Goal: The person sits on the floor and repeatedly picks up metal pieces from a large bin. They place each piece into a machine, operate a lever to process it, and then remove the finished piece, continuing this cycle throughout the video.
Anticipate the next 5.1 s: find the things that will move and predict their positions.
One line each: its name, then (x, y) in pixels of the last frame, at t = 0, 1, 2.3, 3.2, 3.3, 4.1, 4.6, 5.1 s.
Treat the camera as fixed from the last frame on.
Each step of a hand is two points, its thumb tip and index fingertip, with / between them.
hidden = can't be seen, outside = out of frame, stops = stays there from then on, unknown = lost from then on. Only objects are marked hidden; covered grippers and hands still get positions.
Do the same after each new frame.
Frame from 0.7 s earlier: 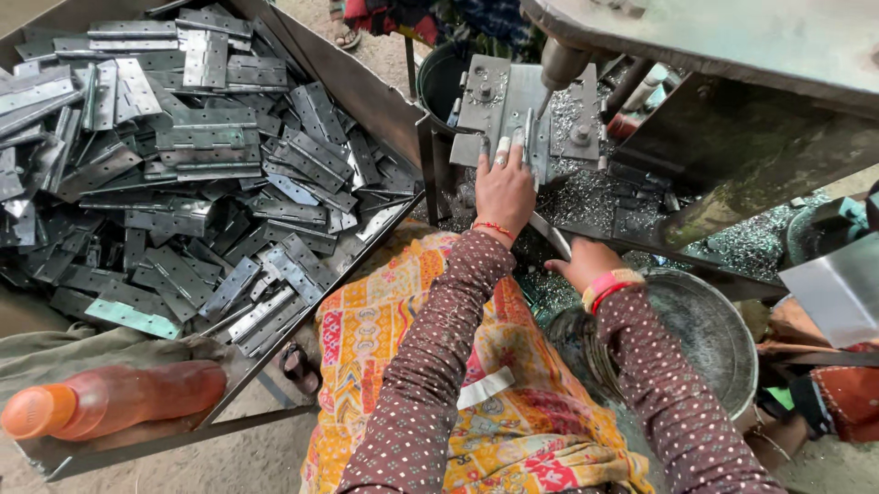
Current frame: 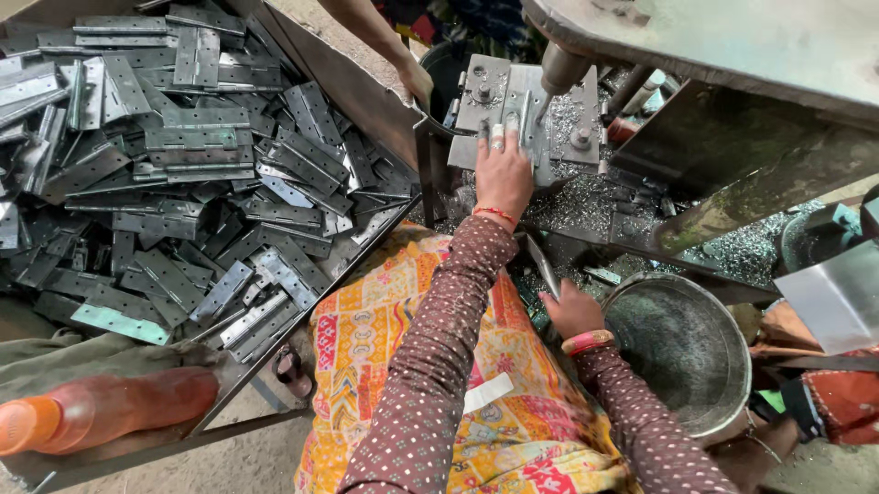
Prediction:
metal tube lever handle: (544, 269) (543, 261) (605, 251) stops
steel hinge: (523, 119) (525, 99) hidden (553, 89) stops
left hand: (526, 158)/(520, 148) (521, 140)/(519, 140) (324, 373)/(316, 350) (388, 363)/(403, 342) (393, 360)/(408, 340) (435, 391)/(447, 370) (406, 424)/(415, 392) (381, 430)/(384, 398)
right hand: (542, 288)/(564, 287) (541, 286)/(564, 283) (572, 400)/(571, 381) (471, 432)/(473, 417) (474, 423)/(476, 409) (477, 433)/(481, 420) (481, 453)/(483, 439) (462, 448)/(467, 433)

